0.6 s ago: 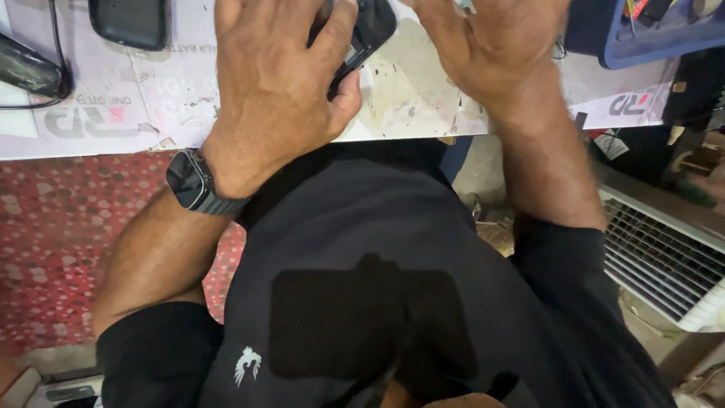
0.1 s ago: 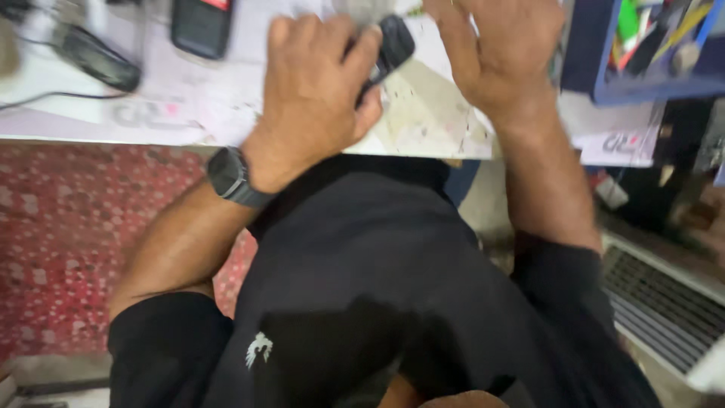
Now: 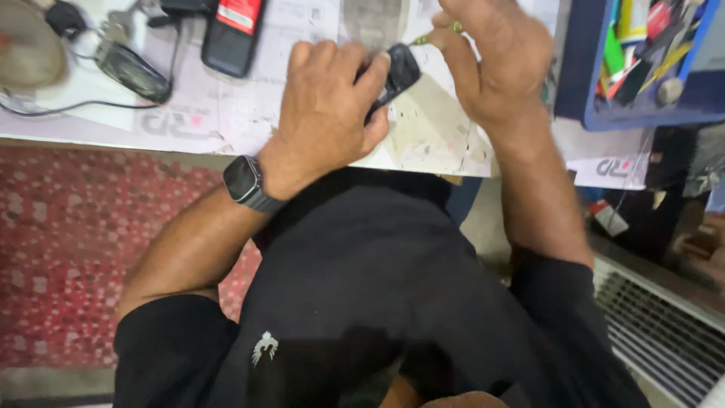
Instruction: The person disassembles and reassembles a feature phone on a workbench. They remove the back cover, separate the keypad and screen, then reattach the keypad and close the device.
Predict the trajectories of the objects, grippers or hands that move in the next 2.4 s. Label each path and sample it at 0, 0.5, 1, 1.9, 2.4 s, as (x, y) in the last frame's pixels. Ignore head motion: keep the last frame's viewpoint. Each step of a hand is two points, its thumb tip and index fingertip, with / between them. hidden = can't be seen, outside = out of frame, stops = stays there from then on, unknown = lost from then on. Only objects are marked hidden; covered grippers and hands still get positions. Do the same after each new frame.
small green screwdriver: (451, 29) (448, 32) (448, 21) (449, 19) (445, 12)
right hand: (442, 29)/(448, 8) (442, 30)/(443, 5) (436, 21)/outside (427, 14)/outside (430, 6)/outside

